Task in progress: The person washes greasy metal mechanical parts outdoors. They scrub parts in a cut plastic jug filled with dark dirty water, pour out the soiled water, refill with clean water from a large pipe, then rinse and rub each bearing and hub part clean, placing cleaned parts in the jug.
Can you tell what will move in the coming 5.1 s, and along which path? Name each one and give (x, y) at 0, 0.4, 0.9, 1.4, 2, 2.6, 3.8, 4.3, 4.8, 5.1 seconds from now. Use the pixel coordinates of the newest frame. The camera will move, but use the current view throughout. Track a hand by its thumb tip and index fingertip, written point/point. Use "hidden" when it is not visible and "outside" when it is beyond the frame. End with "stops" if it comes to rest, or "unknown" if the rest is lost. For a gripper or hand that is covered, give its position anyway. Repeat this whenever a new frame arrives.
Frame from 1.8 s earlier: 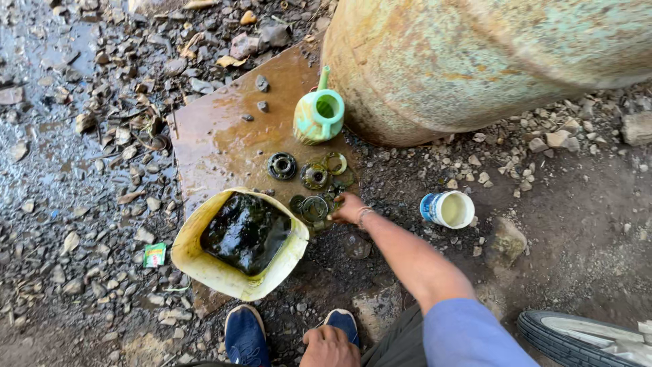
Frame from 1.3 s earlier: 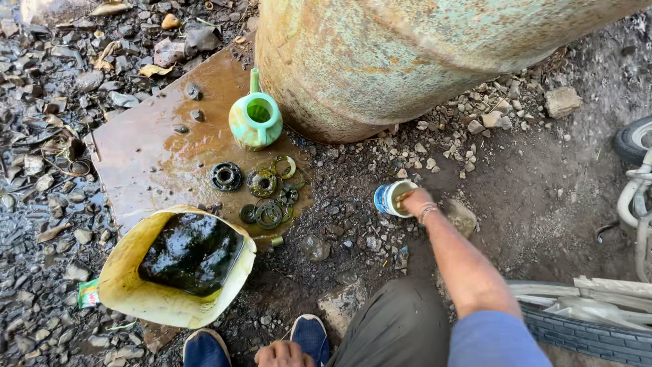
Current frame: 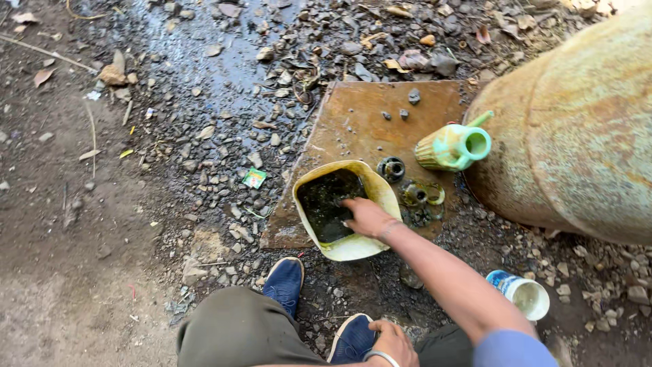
left hand: (409, 360)/(399, 348) (398, 357)/(394, 338) (398, 354)/(390, 338) (401, 357)/(390, 341) (399, 361)/(389, 344) (393, 358)/(386, 341) (378, 362)/(365, 349) (378, 364)/(366, 354) (388, 364)/(374, 351) (401, 366)/(388, 347)
right hand: (345, 222)/(342, 201) (328, 208)/(332, 181) (325, 230)/(308, 219) (342, 220)/(339, 205) (308, 229)/(311, 223) (304, 215)/(301, 222) (318, 210)/(319, 220) (409, 224)/(408, 230) (415, 218)/(416, 221) (410, 208)/(410, 210)

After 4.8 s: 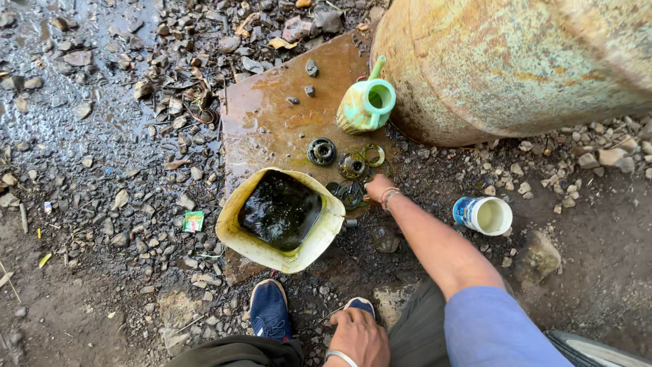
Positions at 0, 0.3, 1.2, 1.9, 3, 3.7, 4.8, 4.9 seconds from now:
left hand: (380, 339)/(366, 331) (390, 339)/(375, 323) (384, 315)/(370, 305) (396, 317)/(375, 304) (383, 330)/(370, 320) (374, 338)/(361, 328) (374, 339)/(361, 332) (385, 332)/(372, 326)
right hand: (362, 182)/(365, 184) (345, 181)/(347, 182) (280, 239)/(269, 237) (291, 246)/(284, 248) (354, 196)/(355, 190) (436, 181)/(435, 178) (482, 204)/(487, 196) (427, 196)/(434, 189)

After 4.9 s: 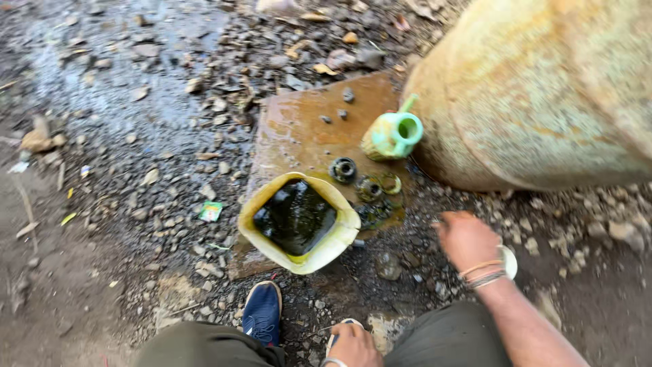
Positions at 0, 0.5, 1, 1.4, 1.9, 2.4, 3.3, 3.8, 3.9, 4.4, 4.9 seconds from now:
green plastic spouted pitcher: (392, 136) (392, 136) (392, 136) (392, 136) (392, 136) (392, 136) (360, 123) (277, 112) (250, 104) (119, 127) (85, 123)
left hand: (374, 358)/(362, 350) (385, 344)/(376, 330) (379, 342)/(371, 325) (383, 342)/(374, 328) (386, 346)/(378, 333) (391, 341)/(379, 334) (361, 337)/(358, 330) (368, 318)/(354, 300) (357, 307)/(338, 281) (166, 151)/(175, 162) (122, 176)/(122, 181)
right hand: (437, 227)/(445, 223) (292, 217)/(282, 197) (297, 242)/(308, 229) (281, 223)/(283, 215) (301, 241)/(279, 237) (312, 257)/(304, 260) (360, 151)/(362, 141) (309, 118)/(315, 111) (296, 112)/(295, 107) (198, 122)/(186, 126) (145, 121)/(110, 123)

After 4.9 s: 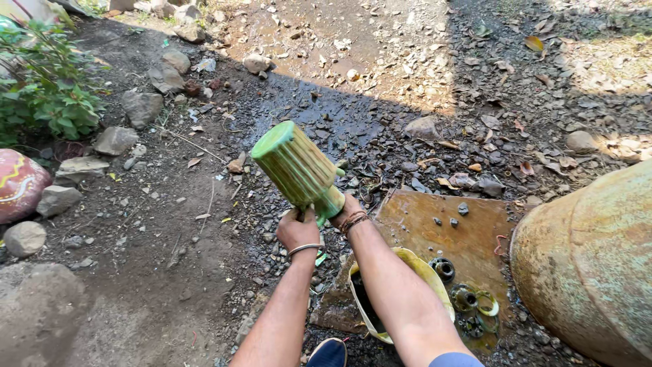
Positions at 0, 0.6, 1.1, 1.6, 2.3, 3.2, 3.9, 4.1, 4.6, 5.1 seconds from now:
cut yellowish plastic jug: (397, 296) (397, 296) (397, 296) (399, 294) (412, 300) (465, 318) (463, 330) (465, 332) (465, 332) (469, 338)
green plastic spouted pitcher: (297, 171) (315, 149) (291, 138) (295, 203) (312, 237) (363, 256) (364, 259) (365, 260) stops
left hand: (309, 208)/(305, 211) (310, 199)/(309, 199) (301, 187)/(295, 189) (293, 217)/(298, 219) (310, 240)/(315, 245) (361, 269)/(367, 273) (362, 272)/(368, 276) (361, 273)/(367, 276) stops
right hand: (332, 181)/(315, 176) (321, 172)/(304, 190) (365, 230)/(356, 193) (437, 334)/(426, 321) (456, 334)/(454, 327) (520, 364)/(517, 349) outside/(518, 364) outside/(521, 363) outside outside

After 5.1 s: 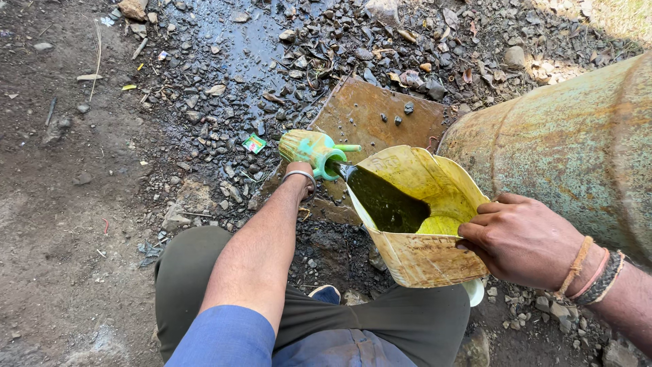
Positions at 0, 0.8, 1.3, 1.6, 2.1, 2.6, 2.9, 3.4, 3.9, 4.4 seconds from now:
cut yellowish plastic jug: (418, 216) (419, 218) (419, 220) (418, 220) (419, 220) (416, 219) (414, 217) (407, 212) (397, 205) (419, 208)
green plastic spouted pitcher: (312, 152) (314, 156) (318, 159) (319, 162) (321, 165) (324, 166) (326, 168) (328, 172) (330, 172) (319, 166)
left hand: (306, 165)/(311, 168) (308, 169)/(313, 171) (310, 171)/(315, 174) (309, 174)/(315, 177) (312, 177)/(318, 178) (315, 178)/(321, 182) (318, 180)/(326, 184) (322, 181)/(328, 186) (327, 182)/(334, 186) (315, 166)/(320, 169)
right hand: (463, 251)/(470, 243) (463, 254)/(471, 247) (461, 256)/(470, 247) (457, 255)/(463, 244) (463, 256)/(464, 245) (454, 248)/(459, 240) (456, 244)/(454, 237) (438, 236)/(444, 232) (426, 237)/(445, 232) (479, 267)/(464, 254)

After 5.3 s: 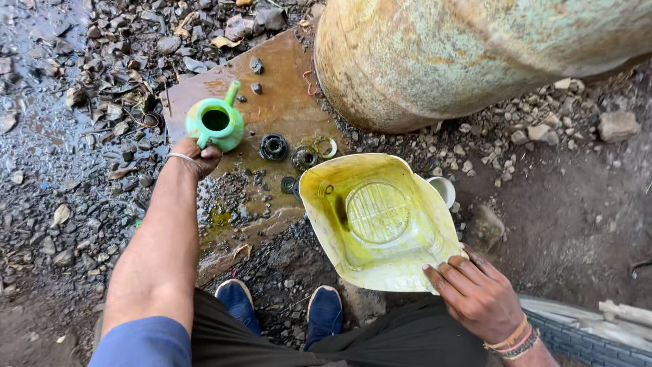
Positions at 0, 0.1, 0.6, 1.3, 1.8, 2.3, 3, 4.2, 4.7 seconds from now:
cut yellowish plastic jug: (379, 222) (371, 225) (341, 245) (262, 222) (262, 231) (262, 232) (264, 232) (264, 225) (274, 218)
white and blue plastic cup: (441, 191) (441, 191) (441, 191) (441, 191) (441, 191) (441, 191) (415, 191) (302, 268) (326, 244)
left hand: (208, 128)/(209, 124) (208, 131)/(210, 126) (202, 130)/(207, 130) (183, 176)/(166, 189) (199, 233)/(173, 241) (215, 233)/(192, 240) (228, 224)/(204, 227) (204, 228)/(201, 225) (243, 219)/(234, 217)
right hand: (445, 288)/(426, 265) (430, 290)/(415, 270) (393, 300)/(382, 287) (304, 270)/(303, 266) (300, 263)/(293, 251) (401, 169)/(413, 159) (405, 196)/(424, 166) (321, 292)/(279, 262) (308, 252)/(286, 218)

